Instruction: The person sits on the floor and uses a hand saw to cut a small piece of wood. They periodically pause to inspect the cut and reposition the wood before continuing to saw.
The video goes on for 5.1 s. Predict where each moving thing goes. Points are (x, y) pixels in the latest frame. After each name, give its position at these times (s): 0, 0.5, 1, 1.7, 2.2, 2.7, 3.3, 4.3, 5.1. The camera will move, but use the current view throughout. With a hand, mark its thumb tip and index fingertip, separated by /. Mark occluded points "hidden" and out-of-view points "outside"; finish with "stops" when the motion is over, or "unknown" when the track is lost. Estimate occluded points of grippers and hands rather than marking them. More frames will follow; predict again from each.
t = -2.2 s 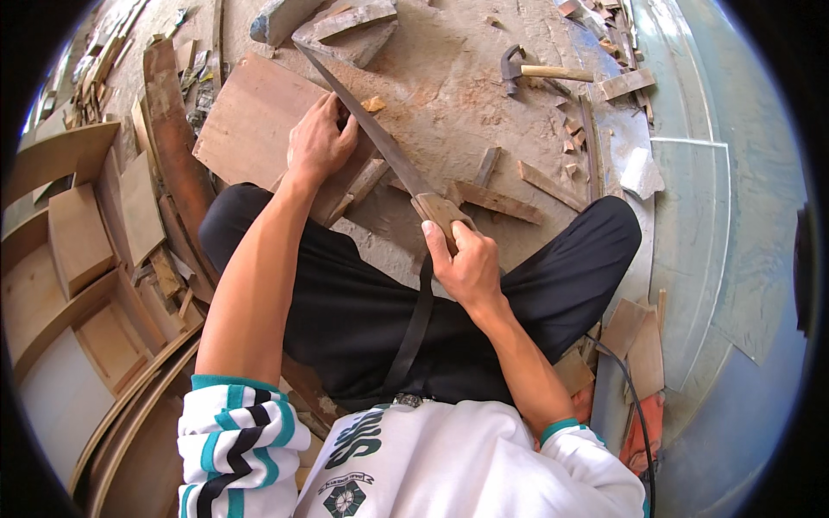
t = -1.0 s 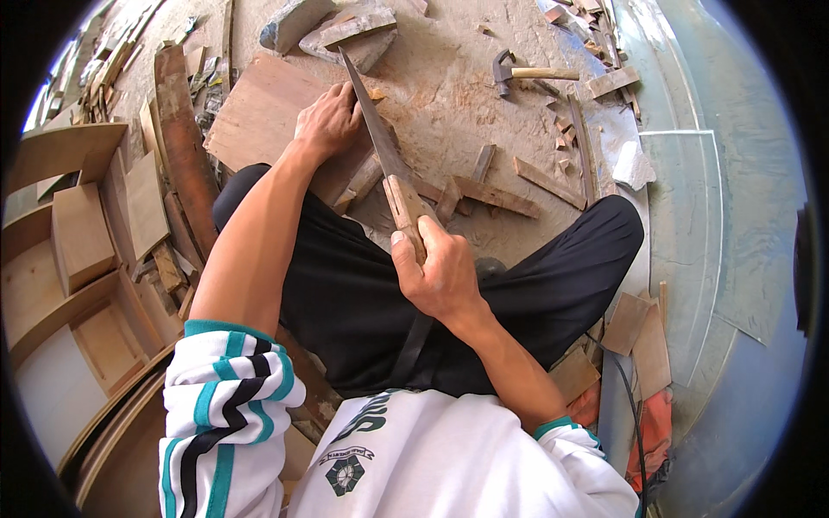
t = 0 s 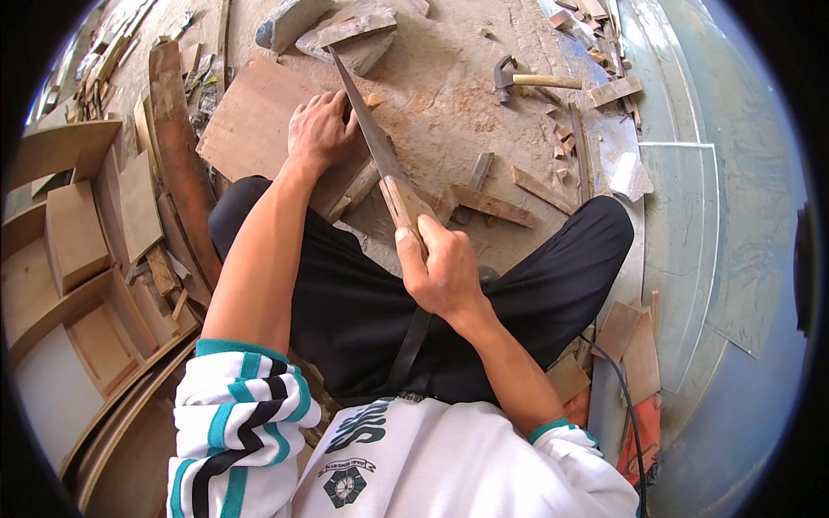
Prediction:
hand saw with wooden handle: (383, 155) (386, 153) (387, 154) (385, 147) (387, 153) (386, 149) (396, 166) (389, 156) (424, 169)
right hand: (403, 234)/(419, 251) (412, 233)/(426, 250) (415, 237)/(431, 253) (409, 225)/(424, 241) (415, 227)/(430, 243) (414, 228)/(431, 240) (426, 244)/(442, 254) (415, 231)/(431, 242) (446, 241)/(461, 255)

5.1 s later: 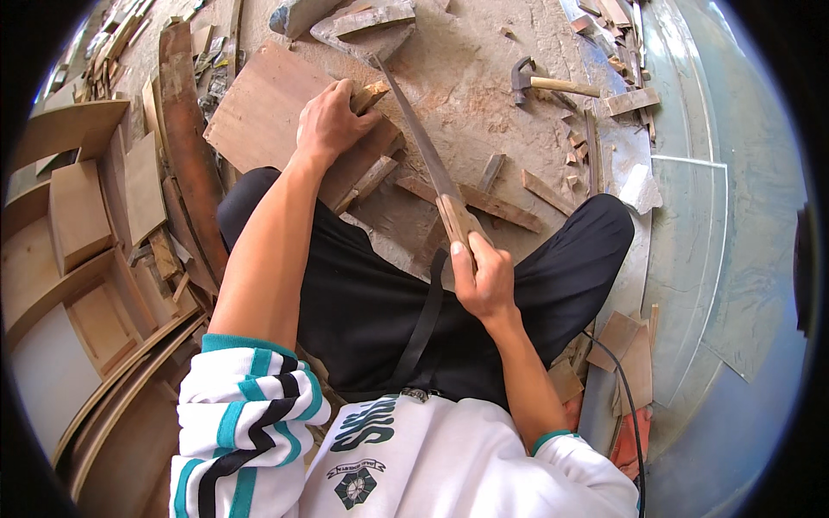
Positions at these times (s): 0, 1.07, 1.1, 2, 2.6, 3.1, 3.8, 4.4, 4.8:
hand saw with wooden handle: (437, 171) (399, 149) (391, 134) (403, 146) (385, 115) (397, 132) (382, 114) (449, 171) (432, 182)
right hand: (453, 245)/(467, 260) (423, 215)/(440, 230) (415, 199)/(433, 215) (429, 219)/(445, 231) (408, 180)/(423, 192) (425, 194)/(438, 206) (409, 175)/(426, 187) (476, 249)/(483, 262) (464, 265)/(479, 275)

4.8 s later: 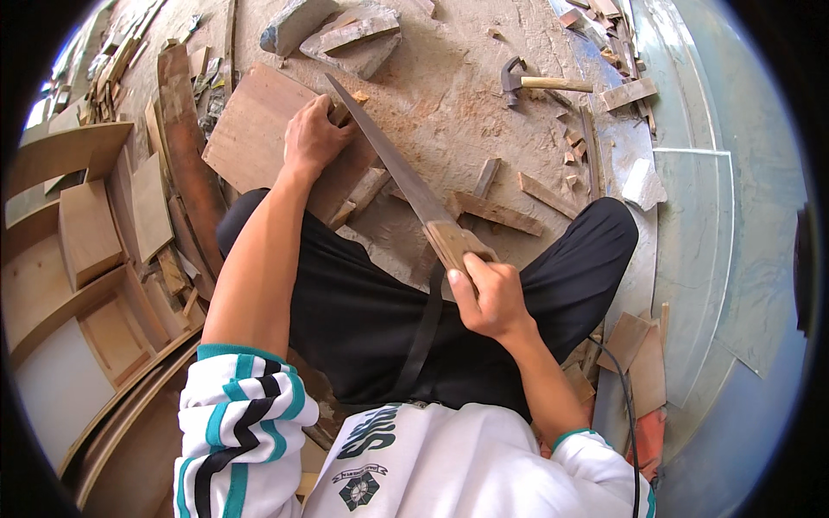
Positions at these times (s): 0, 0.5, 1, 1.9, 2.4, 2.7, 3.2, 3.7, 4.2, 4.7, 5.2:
hand saw with wooden handle: (417, 192) (395, 168) (366, 118) (405, 177) (377, 126) (398, 161) (356, 107) (379, 129) (396, 148) (359, 102) (381, 120)
small wood piece: (345, 110) (342, 112) (345, 111) (337, 116) (343, 110) (339, 112) (333, 107) (335, 110) (327, 113) (336, 109) (336, 110)
right hand: (453, 273)/(469, 283) (431, 244)/(442, 250) (406, 189)/(420, 197) (433, 233)/(447, 238) (408, 183)/(426, 194) (438, 232)/(448, 238) (404, 165)/(419, 173) (430, 189)/(442, 199) (436, 192)/(449, 200) (408, 149)/(427, 158) (432, 172)/(444, 180)

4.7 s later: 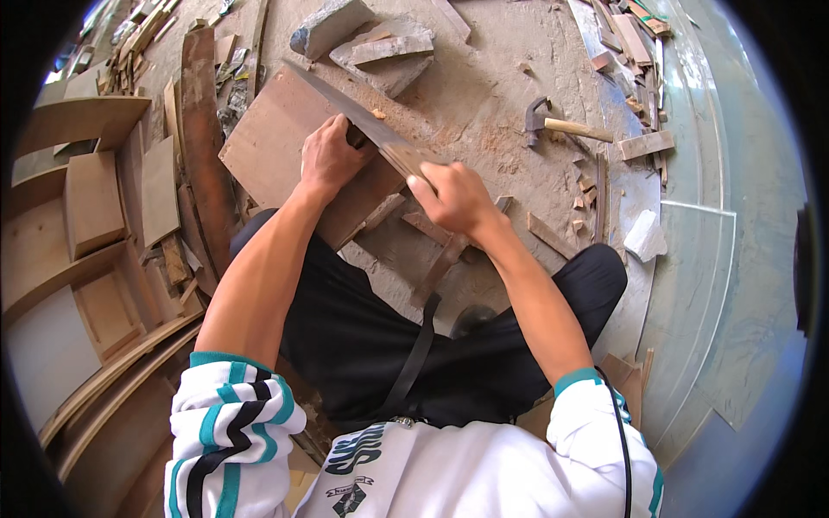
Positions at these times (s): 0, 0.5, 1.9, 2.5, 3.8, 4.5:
hand saw with wooden handle: (381, 133) (400, 154) (377, 127) (417, 187) (417, 174) (368, 107)
right hand: (423, 187)/(441, 197) (444, 213)/(454, 221) (420, 180)/(438, 191) (448, 237)/(454, 240) (461, 239)/(480, 249) (405, 149)/(419, 159)

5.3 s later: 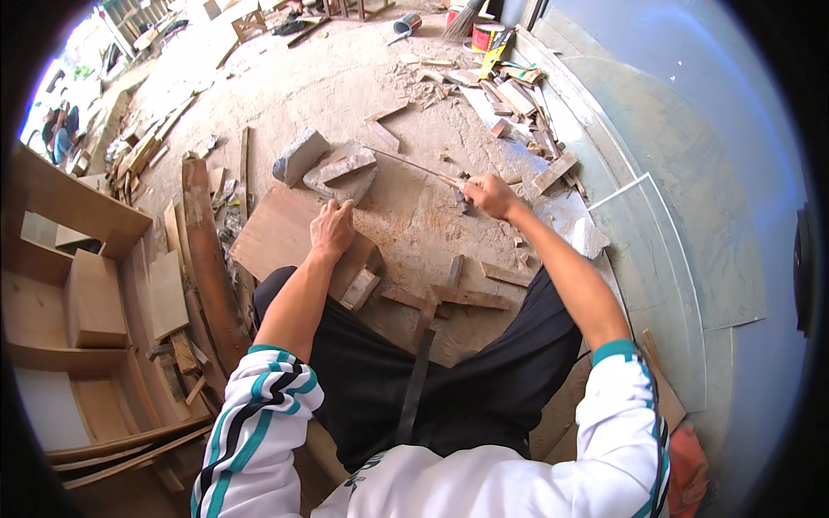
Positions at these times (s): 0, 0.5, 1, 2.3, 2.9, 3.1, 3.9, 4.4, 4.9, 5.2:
hand saw with wooden handle: (431, 172) (426, 200) (381, 245) (355, 220) (400, 254) (350, 221) (399, 254) (376, 237) (356, 225) (402, 256)
small wood piece: (348, 210) (347, 218) (343, 228) (348, 233) (343, 234) stops
left hand: (350, 213)/(351, 205) (353, 226)/(341, 210) (352, 229)/(334, 222) (354, 236)/(340, 232) (349, 238)/(337, 233) stops
right hand: (462, 188)/(474, 199) (459, 233)/(467, 245) (414, 274)/(426, 284) (392, 249)/(407, 262) (439, 282)/(453, 293) (388, 248)/(405, 258) (437, 284)/(451, 294) (413, 266)/(423, 275) (390, 254)/(404, 264) (437, 281)/(450, 292)

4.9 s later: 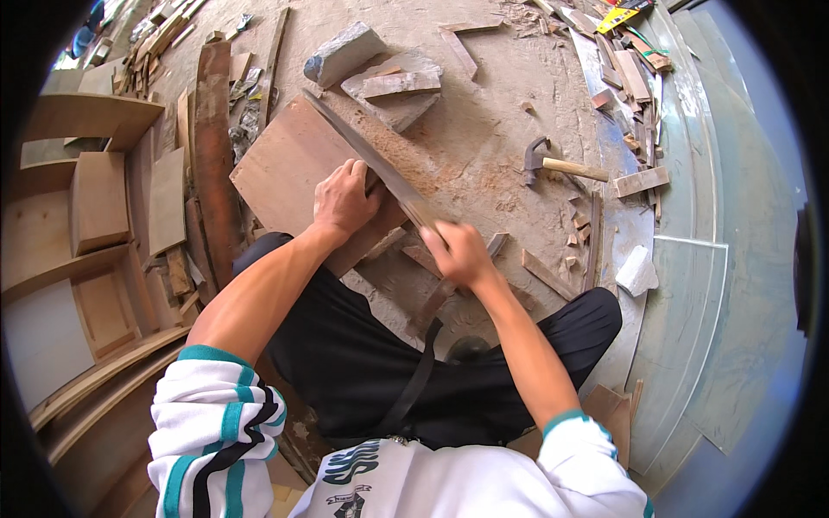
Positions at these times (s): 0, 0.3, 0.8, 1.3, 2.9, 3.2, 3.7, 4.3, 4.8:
hand saw with wooden handle: (391, 180) (438, 240) (433, 232) (426, 224) (407, 206) (456, 232) (460, 216) (427, 248) (410, 218)
small wood piece: (372, 180) (372, 177) (369, 178) (369, 177) (370, 178) (377, 175) (376, 164) (368, 162) (358, 152)
left hand: (379, 184)/(364, 175) (380, 181)/(363, 176) (378, 184)/(361, 178) (377, 185)/(361, 178) (377, 182)/(360, 173) (381, 183)/(363, 178) (383, 174)/(386, 157) (370, 177)/(354, 161) (359, 166)/(344, 158)
right hand: (425, 233)/(439, 245) (469, 291)/(479, 301) (463, 285)/(470, 296) (460, 283)/(468, 294) (436, 266)/(448, 279) (479, 281)/(486, 296) (477, 269)/(484, 286) (462, 308)/(474, 321) (450, 280)/(465, 294)

